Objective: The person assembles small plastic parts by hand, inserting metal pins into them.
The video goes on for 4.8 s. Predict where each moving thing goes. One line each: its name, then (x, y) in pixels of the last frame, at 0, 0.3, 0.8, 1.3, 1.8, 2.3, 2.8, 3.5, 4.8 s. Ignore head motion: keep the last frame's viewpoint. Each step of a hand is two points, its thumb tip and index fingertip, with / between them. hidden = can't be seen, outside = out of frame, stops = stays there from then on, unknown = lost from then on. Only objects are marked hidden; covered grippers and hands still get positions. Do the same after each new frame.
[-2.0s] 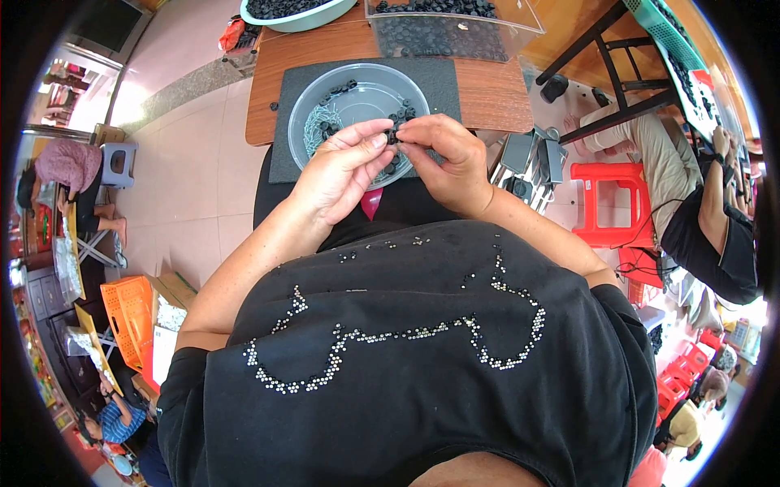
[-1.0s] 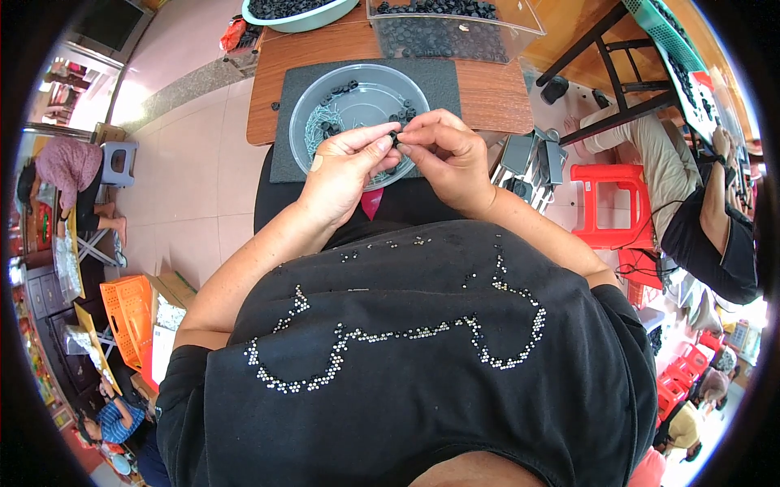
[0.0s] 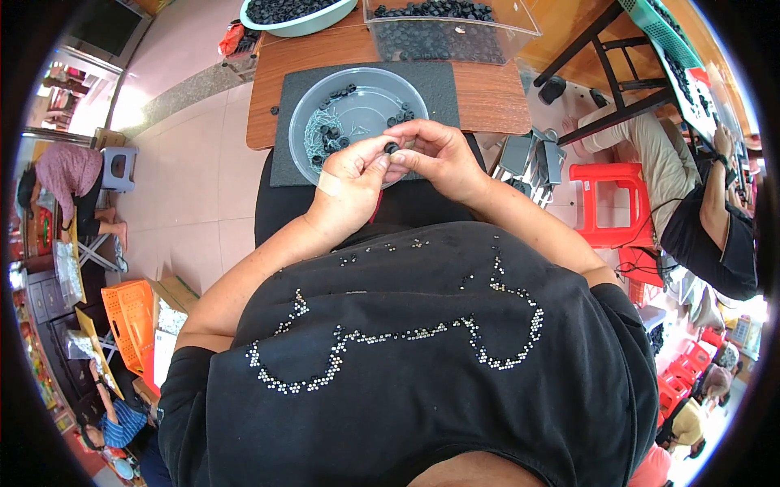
small black plastic piece: hidden hidden hidden hidden (371, 128) (343, 153) (340, 150) hidden (370, 144)
thin metal pin: hidden hidden hidden hidden hidden hidden hidden (398, 121) (372, 138)
left hand: (390, 152)/(405, 138) (391, 157)/(408, 138) (368, 174)/(379, 154) (312, 146)/(322, 135) (329, 148)/(337, 136) (352, 156)/(356, 146) (343, 151)/(346, 132) (357, 172)/(355, 160) (361, 136)/(374, 135)
right hand: (399, 154)/(391, 134) (398, 154)/(390, 135) (416, 107)/(418, 96) (372, 140)/(370, 134) (376, 132)/(374, 121) (387, 133)/(381, 129) (396, 142)/(395, 140) (405, 125)/(402, 119) (381, 138)/(387, 136)

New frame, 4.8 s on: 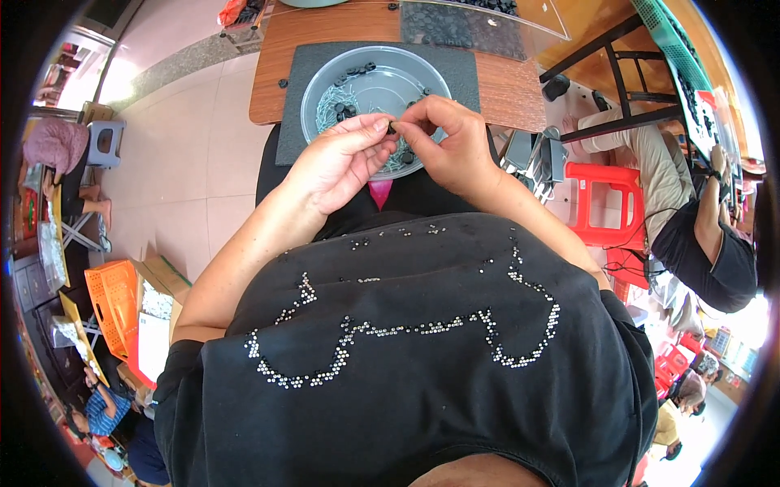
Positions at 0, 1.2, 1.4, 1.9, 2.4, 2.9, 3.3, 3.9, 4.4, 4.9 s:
small black plastic piece: (391, 128) hidden hidden (408, 104) (402, 113) stops
thin metal pin: (394, 122) (410, 101) (417, 89) (411, 105) hidden hidden hidden hidden hidden hidden
round black plastic wheel: hidden hidden hidden (383, 106) (390, 114) (395, 111) stops
left hand: (382, 119)/(394, 118) (341, 106)/(349, 94) (339, 114)/(345, 104) (375, 100)/(386, 93) (382, 106)/(394, 98) (385, 105)/(395, 95) stops
right hand: (404, 123)/(410, 121) (419, 103)/(421, 99) (424, 96)/(424, 94) (416, 108)/(413, 95) (411, 119)/(409, 104) (410, 120)/(415, 105) (416, 119)/(421, 109) (419, 121)/(423, 115) stops

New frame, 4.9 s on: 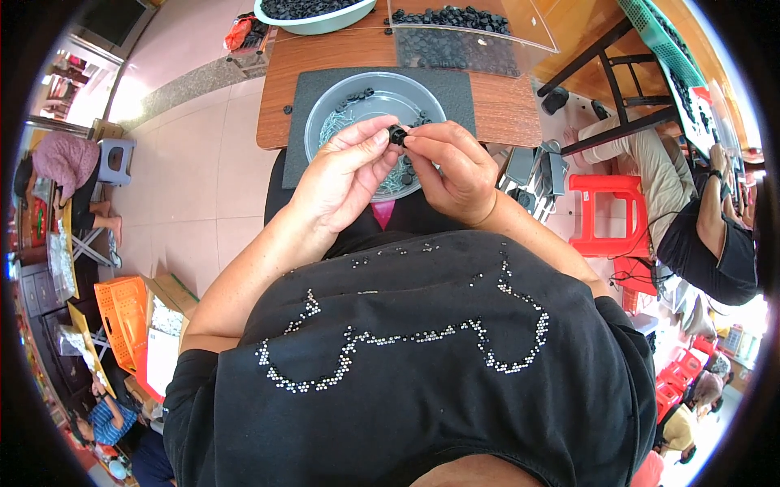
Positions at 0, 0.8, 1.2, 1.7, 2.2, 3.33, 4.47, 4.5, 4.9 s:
small black plastic piece: (402, 138) (404, 134) (398, 139) (395, 144) (390, 150) hidden hidden hidden hidden
round black plastic wheel: (396, 134) (398, 135) (394, 138) (390, 143) (387, 149) hidden hidden hidden hidden
left hand: (381, 130)/(396, 118) (398, 139)/(408, 119) (400, 150)/(403, 120) (386, 153)/(396, 129) (382, 159)/(392, 128) (325, 136)/(338, 124) (346, 125)/(355, 124) stops
right hand: (417, 147)/(418, 138) (416, 148)/(414, 140) (413, 144)/(412, 136) (401, 150)/(403, 130) (393, 157)/(393, 145) (385, 164)/(380, 153) (391, 151)/(391, 148) (390, 151)/(391, 148) (387, 133)/(381, 129)

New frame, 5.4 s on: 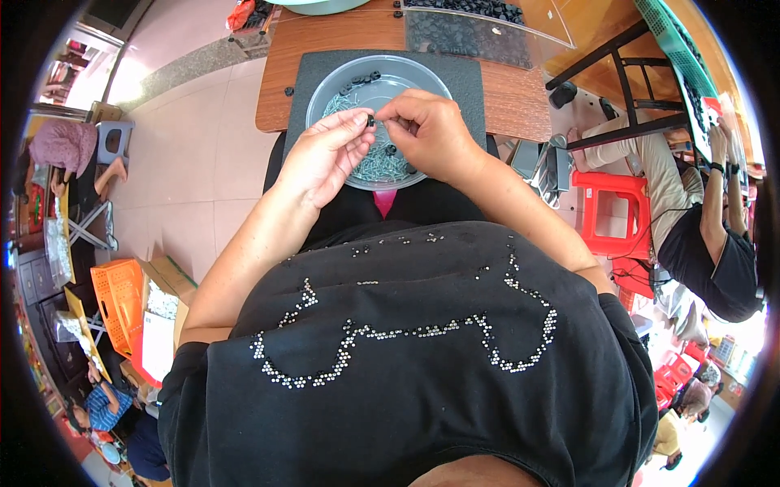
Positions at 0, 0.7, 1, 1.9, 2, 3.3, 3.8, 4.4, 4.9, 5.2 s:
small black plastic piece: (370, 121) (377, 127) (373, 110) (413, 81) (414, 80) (393, 100) stops
thin metal pin: (375, 118) (379, 122) (370, 102) (412, 75) (413, 74) (399, 99) hidden hidden hidden hidden
round black plastic wheel: (391, 150) (391, 150) (391, 150) (400, 150) (402, 151) (384, 104) (384, 101) (388, 95) stops
left hand: (361, 114)/(372, 110) (369, 117)/(380, 115) (362, 104)/(376, 92) (400, 151)/(403, 137) (401, 153)/(402, 141) (389, 114)/(387, 94) (386, 110)/(385, 89) (382, 99)/(386, 82) (385, 100)/(389, 82) (377, 95)/(386, 81)
right hand: (396, 121)/(387, 114) (392, 124)/(388, 114) (388, 119)/(382, 100) (421, 81)/(413, 71) (421, 80)/(414, 70) (403, 104)/(401, 94) (403, 107)/(403, 94) (407, 103)/(409, 93) stops

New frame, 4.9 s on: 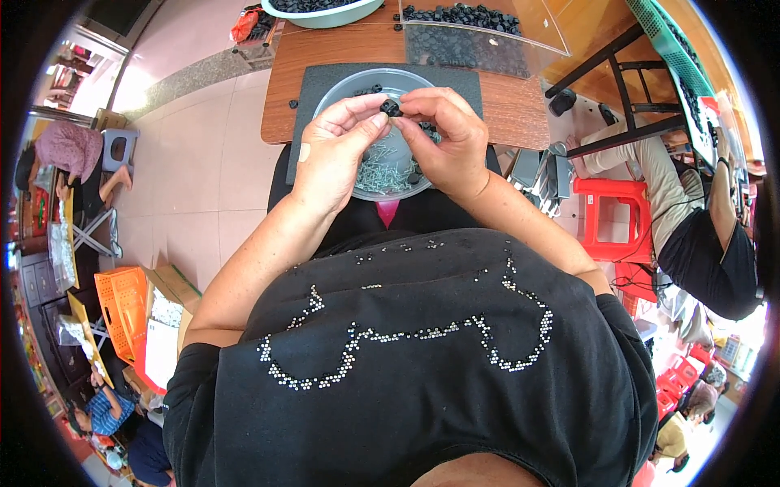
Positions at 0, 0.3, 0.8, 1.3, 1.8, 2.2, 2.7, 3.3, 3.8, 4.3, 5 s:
left hand: (384, 114)/(388, 97) (376, 110)/(385, 96) (377, 109)/(391, 99) (382, 125)/(389, 104) (378, 123)/(394, 110) (375, 122)/(399, 106) (381, 134)/(391, 103) (340, 125)/(345, 112) (372, 153)/(368, 142) (350, 118)/(357, 120) (350, 113)/(350, 108)
right hand: (403, 120)/(411, 108) (405, 119)/(407, 105) (402, 121)/(401, 108) (395, 126)/(395, 112) (389, 130)/(387, 110) (393, 129)/(388, 106) (400, 123)/(399, 101) (432, 115)/(429, 110) (424, 135)/(420, 131) (411, 154)/(410, 150) (440, 110)/(438, 103)

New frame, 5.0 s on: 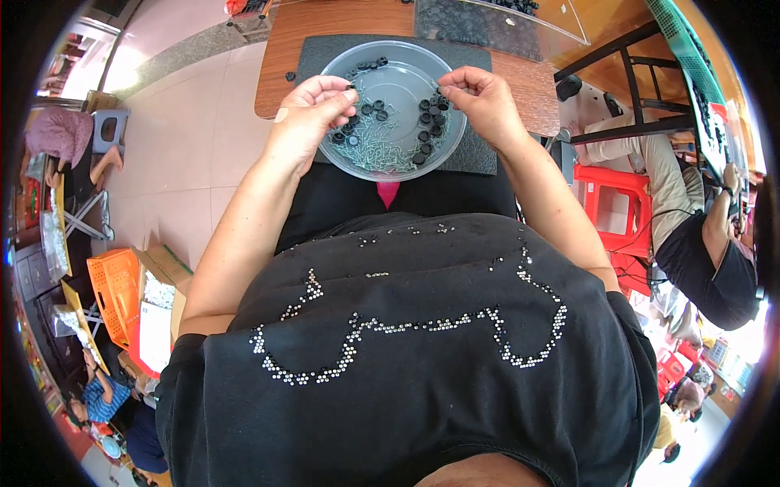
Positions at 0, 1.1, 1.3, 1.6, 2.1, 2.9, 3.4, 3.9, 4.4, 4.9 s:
thin metal pin: (438, 84) (478, 51) (478, 53) (473, 56) (443, 69) (424, 85) (421, 82) (422, 86) (440, 73) (457, 61)
left hand: (348, 87)/(349, 81) (367, 81)/(367, 67) (388, 76)/(392, 64) (428, 102)/(427, 92) (404, 96)/(397, 97) (411, 83)/(420, 84) (412, 77)/(424, 80) (414, 71)/(429, 81) (415, 67)/(432, 65) (373, 104)/(376, 91)
right hand: (446, 87)/(443, 80) (492, 53)/(484, 48) (489, 53)/(482, 49) (484, 57)/(478, 52) (452, 71)/(446, 70) (437, 86)/(438, 82) (437, 84)/(435, 82) (438, 89)/(437, 84) (436, 86)/(433, 64) (468, 58)/(463, 52)

